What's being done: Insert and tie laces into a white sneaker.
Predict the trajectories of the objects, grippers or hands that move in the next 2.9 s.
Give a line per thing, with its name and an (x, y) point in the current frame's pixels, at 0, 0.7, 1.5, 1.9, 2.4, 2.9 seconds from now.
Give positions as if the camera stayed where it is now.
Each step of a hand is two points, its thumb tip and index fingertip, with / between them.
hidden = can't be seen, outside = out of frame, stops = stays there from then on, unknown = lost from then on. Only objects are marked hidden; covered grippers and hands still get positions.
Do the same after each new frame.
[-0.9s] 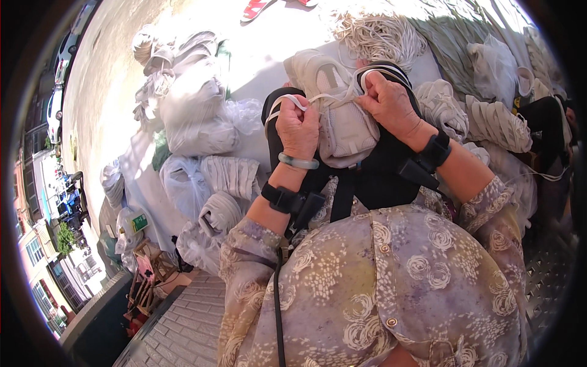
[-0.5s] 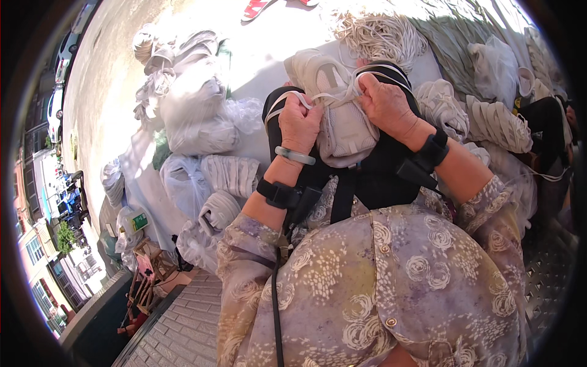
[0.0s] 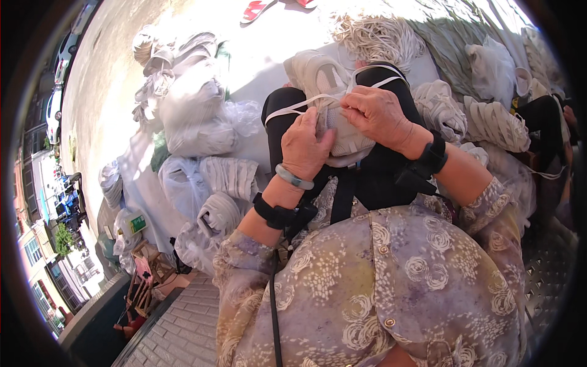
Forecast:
white shoelace: (330, 97) (313, 99) (353, 109) stops
left hand: (333, 131)/(318, 107) (314, 120)/(318, 109) (328, 119)/(320, 107) (326, 109)/(333, 97) (280, 99)/(284, 93) (327, 126)/(319, 110)
right hand: (348, 109)/(349, 106) (329, 113)/(327, 112) (462, 135)/(464, 133) (381, 110)/(375, 97) (426, 130)/(430, 136) (461, 147)/(465, 148)

